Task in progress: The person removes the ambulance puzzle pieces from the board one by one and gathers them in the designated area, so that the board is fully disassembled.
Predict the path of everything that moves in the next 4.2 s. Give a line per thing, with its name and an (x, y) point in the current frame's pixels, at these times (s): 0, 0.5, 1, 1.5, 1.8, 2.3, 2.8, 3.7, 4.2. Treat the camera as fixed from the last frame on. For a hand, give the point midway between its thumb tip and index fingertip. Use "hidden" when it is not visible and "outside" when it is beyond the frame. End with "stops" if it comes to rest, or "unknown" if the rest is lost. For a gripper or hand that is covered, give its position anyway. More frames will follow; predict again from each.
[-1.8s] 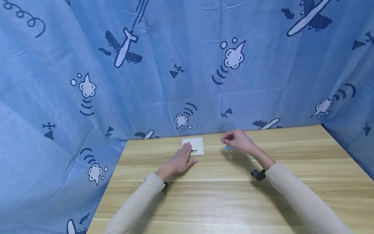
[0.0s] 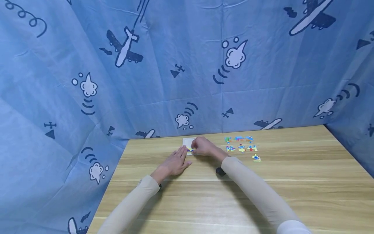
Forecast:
yellow-blue puzzle piece with dark tab: (193, 152) (193, 151) (193, 151) (193, 151) (193, 150) (192, 148) (198, 144) (218, 144) (232, 150)
right hand: (199, 151) (198, 151) (199, 151) (200, 150) (200, 149) (201, 145) (207, 141) (228, 143) (241, 149)

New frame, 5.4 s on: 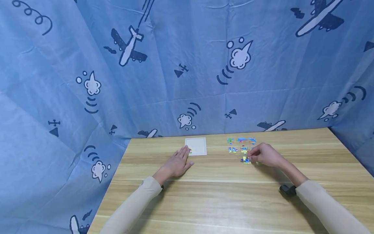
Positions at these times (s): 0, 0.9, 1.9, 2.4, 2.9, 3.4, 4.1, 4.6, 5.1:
right hand: (254, 159) (254, 159) (253, 150) (234, 138) (208, 141) (197, 148) (195, 150) (195, 150) (197, 147)

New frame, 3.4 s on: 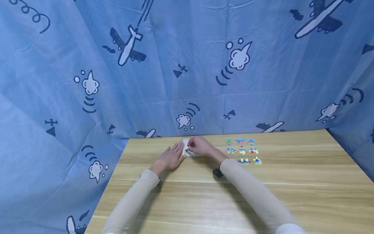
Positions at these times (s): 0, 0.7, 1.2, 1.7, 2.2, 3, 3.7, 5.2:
yellow-blue corner puzzle piece: (188, 152) (188, 151) (188, 151) (188, 151) (187, 151) (196, 145) (215, 145) (231, 158)
right hand: (195, 148) (193, 151) (194, 150) (195, 148) (194, 149) (204, 143) (222, 142) (240, 155)

